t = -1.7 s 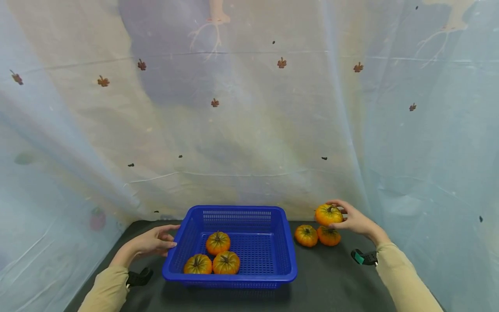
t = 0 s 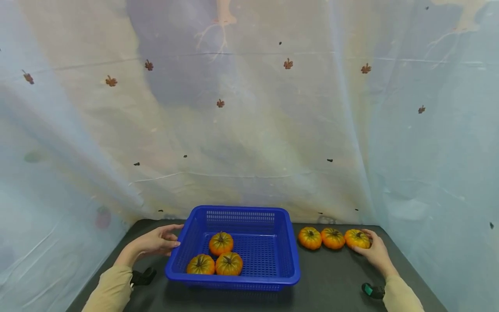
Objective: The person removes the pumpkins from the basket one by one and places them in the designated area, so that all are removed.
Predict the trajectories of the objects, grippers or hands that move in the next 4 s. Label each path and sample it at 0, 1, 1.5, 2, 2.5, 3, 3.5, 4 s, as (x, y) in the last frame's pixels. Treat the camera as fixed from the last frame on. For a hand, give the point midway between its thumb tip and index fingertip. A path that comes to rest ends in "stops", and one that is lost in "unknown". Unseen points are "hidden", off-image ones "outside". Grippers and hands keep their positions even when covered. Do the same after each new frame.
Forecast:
right hand: (356, 239) (350, 223) (311, 210) (274, 215) (253, 219) (237, 229) (227, 237) (226, 243)

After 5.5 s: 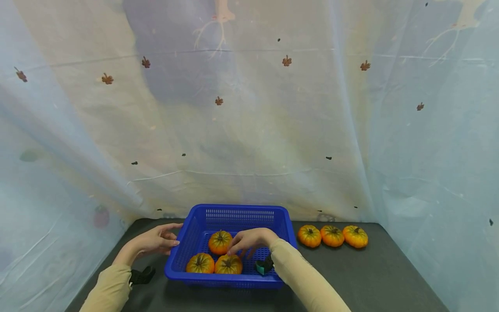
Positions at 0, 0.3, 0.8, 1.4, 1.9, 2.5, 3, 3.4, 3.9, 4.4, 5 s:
small orange pumpkin: (228, 265) (229, 265) (230, 264) (232, 263) (239, 255) (261, 232) (287, 222) (301, 221) (313, 232) (322, 247) (321, 266)
right hand: (224, 256) (225, 257) (227, 257) (228, 258) (237, 246) (260, 225) (286, 215) (301, 214) (315, 224) (323, 240) (322, 258)

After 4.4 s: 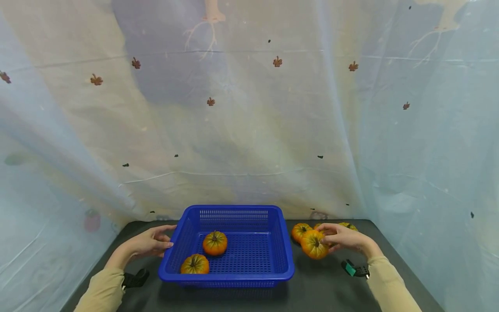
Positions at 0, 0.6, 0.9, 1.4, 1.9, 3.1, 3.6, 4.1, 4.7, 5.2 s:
small orange pumpkin: (315, 244) (314, 263) (313, 263) stops
right hand: (316, 237) (315, 255) (313, 256) (312, 255) (313, 253) (302, 224) (281, 220) (257, 223) (232, 228) (225, 231)

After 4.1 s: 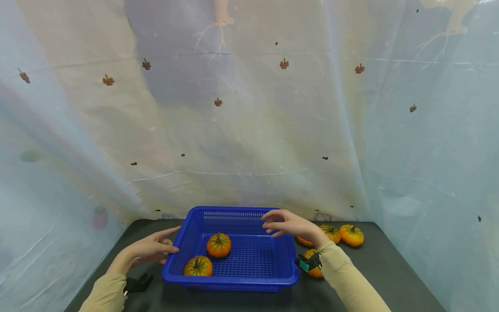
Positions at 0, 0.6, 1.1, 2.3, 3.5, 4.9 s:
right hand: (261, 225) (236, 229) (229, 232) (223, 238) (216, 245) (218, 247)

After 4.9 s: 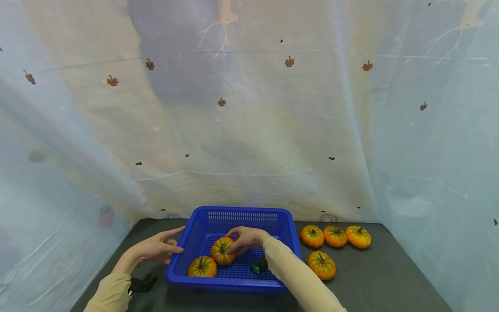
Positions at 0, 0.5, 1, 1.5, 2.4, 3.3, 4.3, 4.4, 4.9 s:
small orange pumpkin: (224, 251) (234, 241) (246, 225) (261, 219) (309, 226) (347, 248) (352, 260) stops
right hand: (222, 247) (233, 237) (245, 222) (261, 215) (311, 222) (352, 243) (357, 256) stops

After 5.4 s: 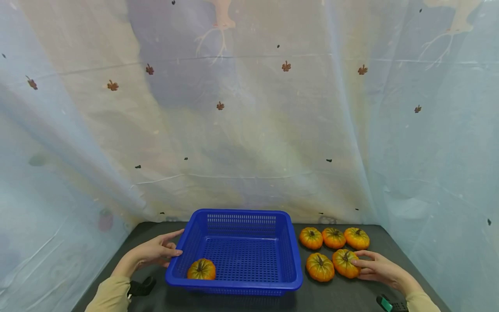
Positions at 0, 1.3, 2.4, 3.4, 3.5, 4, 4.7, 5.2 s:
right hand: (353, 260) (363, 253) (298, 222) (235, 232) (231, 233) (215, 240) (204, 248) (200, 256)

